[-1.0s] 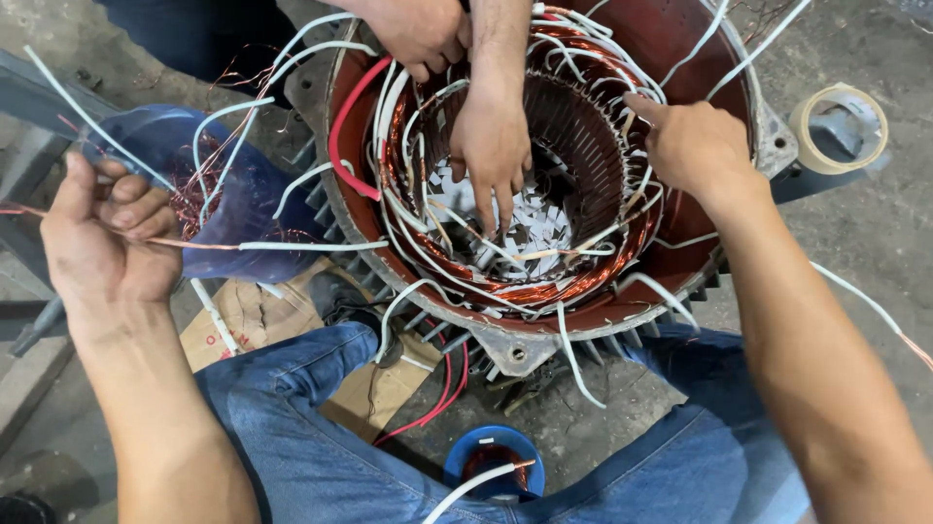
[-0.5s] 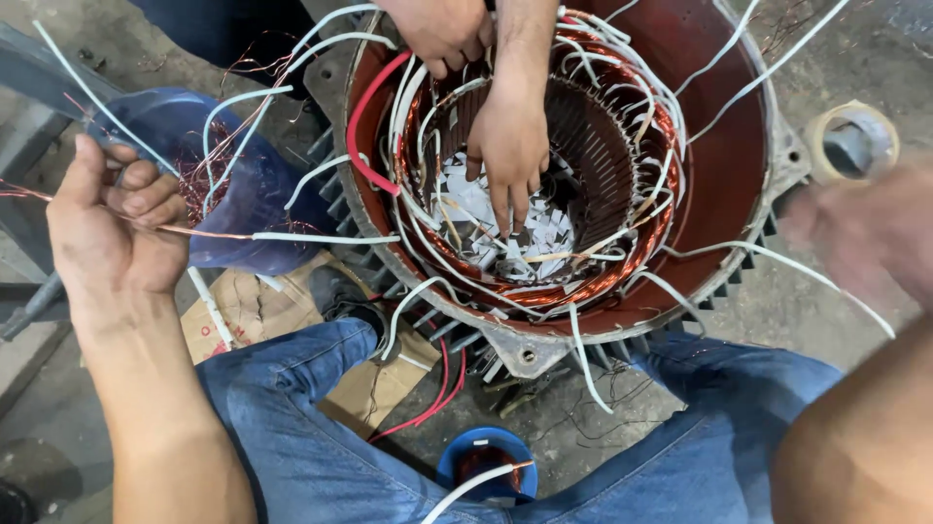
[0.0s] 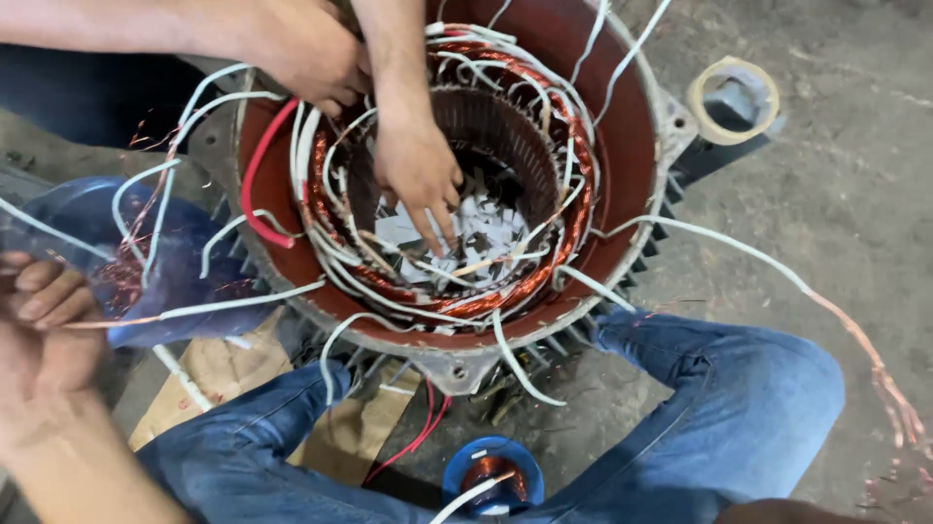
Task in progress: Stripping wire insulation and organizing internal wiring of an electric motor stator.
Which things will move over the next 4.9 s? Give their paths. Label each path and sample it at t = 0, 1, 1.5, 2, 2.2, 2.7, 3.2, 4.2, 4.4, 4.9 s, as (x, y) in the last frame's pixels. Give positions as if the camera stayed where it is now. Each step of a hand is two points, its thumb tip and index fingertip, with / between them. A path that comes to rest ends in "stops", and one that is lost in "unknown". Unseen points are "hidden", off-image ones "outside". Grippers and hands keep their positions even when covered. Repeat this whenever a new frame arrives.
white-sleeved copper lead wire: (168, 314) (175, 319) (156, 322) (134, 312) (144, 309) (145, 320) (137, 308) stops
white-sleeved copper lead wire: (765, 259) (766, 89) (763, 125) (760, 166) (759, 183) (751, 198) (708, 200) stops
left hand: outside/(11, 306) outside/(19, 304) outside/(2, 315) outside/(8, 301) outside/(8, 305) outside/(6, 319) outside stops
right hand: (918, 359)/(845, 337) (897, 46)/(861, 70) unknown

